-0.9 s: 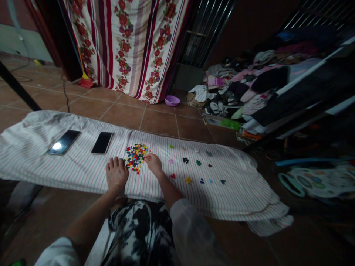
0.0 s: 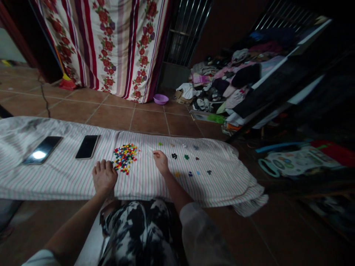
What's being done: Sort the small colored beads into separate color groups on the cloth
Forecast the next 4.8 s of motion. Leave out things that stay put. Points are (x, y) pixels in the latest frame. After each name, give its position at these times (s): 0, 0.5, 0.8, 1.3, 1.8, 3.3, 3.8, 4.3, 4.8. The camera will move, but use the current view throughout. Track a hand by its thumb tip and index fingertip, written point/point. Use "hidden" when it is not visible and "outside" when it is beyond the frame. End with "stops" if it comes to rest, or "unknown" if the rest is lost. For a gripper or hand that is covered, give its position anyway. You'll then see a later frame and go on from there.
small dark green bead: (154, 154) (177, 158) (177, 158) (177, 157) hidden hidden hidden hidden hidden
small dark bead: hidden hidden hidden hidden hidden (132, 158) (139, 158) (162, 153) (177, 158)
right hand: (155, 156)/(152, 153) (178, 161)/(176, 157) (178, 161)/(176, 157) (179, 160)/(176, 156) (146, 159)/(143, 158) (134, 160)/(131, 159) (139, 160)/(136, 158) (164, 155)/(161, 153) (178, 160)/(176, 157)

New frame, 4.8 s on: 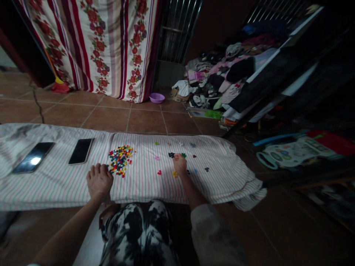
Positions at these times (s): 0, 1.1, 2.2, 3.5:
right hand: (175, 159)/(173, 156) (154, 158)/(151, 156) (124, 165)/(121, 164) (133, 161)/(131, 161)

